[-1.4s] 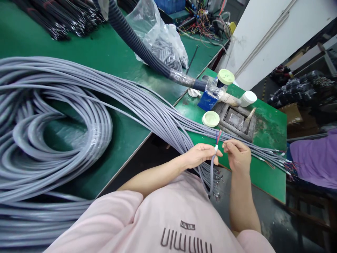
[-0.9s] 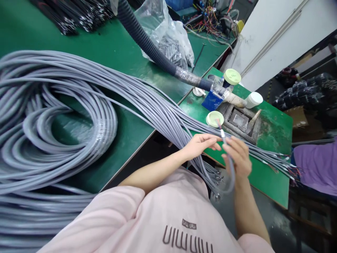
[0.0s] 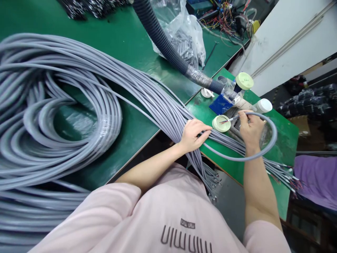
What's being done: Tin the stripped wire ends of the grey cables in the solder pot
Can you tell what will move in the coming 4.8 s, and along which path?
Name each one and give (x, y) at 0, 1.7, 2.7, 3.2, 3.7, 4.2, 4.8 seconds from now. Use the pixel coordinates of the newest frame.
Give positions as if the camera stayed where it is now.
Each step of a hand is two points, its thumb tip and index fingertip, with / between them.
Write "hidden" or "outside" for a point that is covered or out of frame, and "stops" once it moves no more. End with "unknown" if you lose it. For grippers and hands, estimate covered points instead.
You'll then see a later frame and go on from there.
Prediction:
grey cable with stripped wire ends: (269, 122) (286, 131) (228, 184) (227, 185) (219, 183) (220, 186) hidden
left hand: (210, 132)/(211, 130) (210, 133)/(211, 131) (232, 169)/(234, 167) (231, 169)/(232, 166) (232, 168)/(222, 169) (234, 171)/(223, 172) (218, 150)/(218, 145)
right hand: (241, 113)/(238, 113) (270, 122)/(266, 122) (227, 189)/(228, 188) (228, 190)/(227, 186) (218, 181)/(217, 176) (220, 183)/(217, 179) (211, 197)/(206, 192)

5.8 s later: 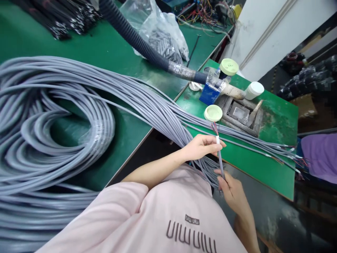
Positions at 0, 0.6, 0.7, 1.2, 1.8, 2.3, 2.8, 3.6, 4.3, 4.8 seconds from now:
grey cable with stripped wire ends: (221, 165) (223, 170) (223, 169) (217, 166) (215, 167) (214, 168) (223, 168) (235, 146) (237, 141) (252, 142)
left hand: (224, 148)/(226, 147) (223, 150)/(222, 148) (220, 143)/(218, 141) (217, 136)/(217, 135) (219, 139)/(216, 138) (220, 142)/(218, 141) (221, 148)/(223, 147) (213, 141)/(216, 138) (213, 143)/(216, 142) (213, 144)/(215, 143)
right hand: (221, 179)/(215, 173) (224, 159)/(216, 165) (224, 156)/(216, 161) (218, 155)/(211, 158) (214, 154)/(208, 157) (212, 152)/(208, 155) (223, 143)/(219, 147) (221, 110)/(222, 114) (219, 109)/(220, 111) (246, 111)/(246, 114)

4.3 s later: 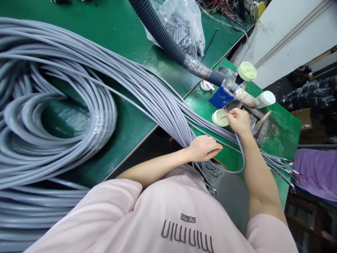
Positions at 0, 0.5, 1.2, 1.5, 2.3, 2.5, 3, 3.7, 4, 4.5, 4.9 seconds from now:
grey cable with stripped wire ends: (242, 151) (255, 153) (253, 154) (253, 154) (255, 167) (251, 176) (242, 184) (229, 179) (231, 173) (227, 174) (219, 186)
left hand: (220, 151)/(222, 150) (220, 152)/(221, 150) (220, 152)/(221, 150) (220, 152)/(221, 150) (220, 152)/(221, 150) (220, 152)/(221, 150) (223, 153)/(224, 151) (234, 146)/(231, 147) (227, 139)/(223, 141) (229, 149)/(231, 146) (231, 173)/(231, 179)
right hand: (228, 115)/(229, 117) (255, 120)/(253, 124) (253, 123)/(252, 125) (253, 123)/(252, 125) (256, 131)/(257, 135) (255, 143)/(255, 146) (246, 153)/(246, 155) (234, 147)/(234, 145) (229, 152)/(233, 143) (228, 156)/(236, 146) (239, 167)/(229, 158)

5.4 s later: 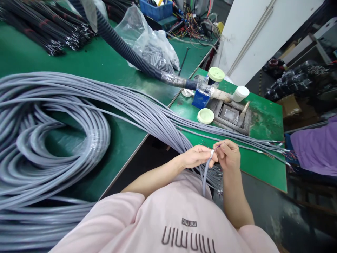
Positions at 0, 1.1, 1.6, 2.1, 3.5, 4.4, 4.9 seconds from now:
grey cable with stripped wire ends: (206, 171) (248, 127) (240, 112) (242, 109) (254, 132) (218, 176) (218, 177)
left hand: (211, 154)/(214, 163) (202, 135)/(203, 134) (202, 138)/(204, 136) (202, 138)/(204, 136) (204, 138)/(206, 136) (219, 156)/(219, 162) (219, 155)/(214, 164)
right hand: (220, 145)/(217, 146) (236, 115)/(231, 114) (216, 103)/(217, 103) (223, 102)/(222, 101) (244, 122)/(241, 118) (215, 164)/(214, 173) (215, 165)/(210, 171)

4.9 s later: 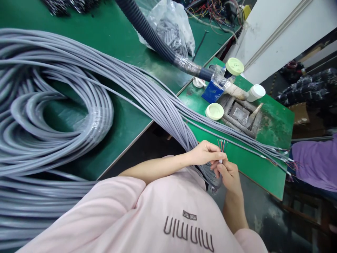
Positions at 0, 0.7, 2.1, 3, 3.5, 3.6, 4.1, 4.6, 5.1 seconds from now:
grey cable with stripped wire ends: (242, 148) (242, 148) (230, 173) (213, 166) (211, 164) (211, 164) (216, 168) (220, 173) (222, 165)
left hand: (227, 156)/(218, 163) (226, 150)/(220, 161) (226, 160)/(226, 155) (221, 141)/(221, 138) (221, 141)/(219, 140) (221, 141)/(219, 140) (221, 147)/(222, 145) (225, 158)/(227, 159) (226, 145)/(224, 147)
right hand: (218, 164)/(212, 169) (215, 163)/(210, 168) (224, 165)/(219, 163) (209, 158)/(205, 161) (208, 156)/(204, 159) (208, 155)/(204, 158) (215, 152)/(208, 164) (228, 148)/(222, 153) (227, 148)/(226, 148)

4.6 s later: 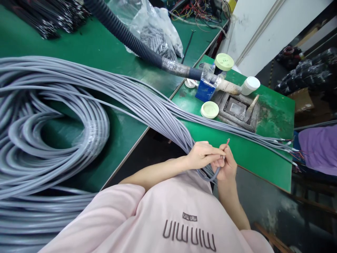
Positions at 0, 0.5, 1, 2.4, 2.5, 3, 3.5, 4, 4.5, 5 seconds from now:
grey cable with stripped wire ends: (217, 171) (219, 163) (219, 162) (244, 130) (249, 129) (249, 126) (249, 126) (249, 126) (232, 150) (229, 158)
left hand: (223, 156)/(225, 156) (222, 143)/(222, 145) (215, 136)/(215, 140) (209, 136)/(210, 135) (209, 136)/(210, 135) (209, 137)/(210, 135) (209, 137)/(210, 135) (209, 137)/(210, 135) (215, 132)/(215, 131) (228, 136)/(226, 136)
right hand: (225, 146)/(220, 151) (224, 145)/(223, 145) (219, 135)/(218, 139) (227, 104)/(231, 107) (236, 104)/(240, 107) (243, 107)/(245, 109) (242, 108)/(242, 110) (242, 107)/(244, 109) (230, 126)/(229, 127) (228, 134)/(227, 137)

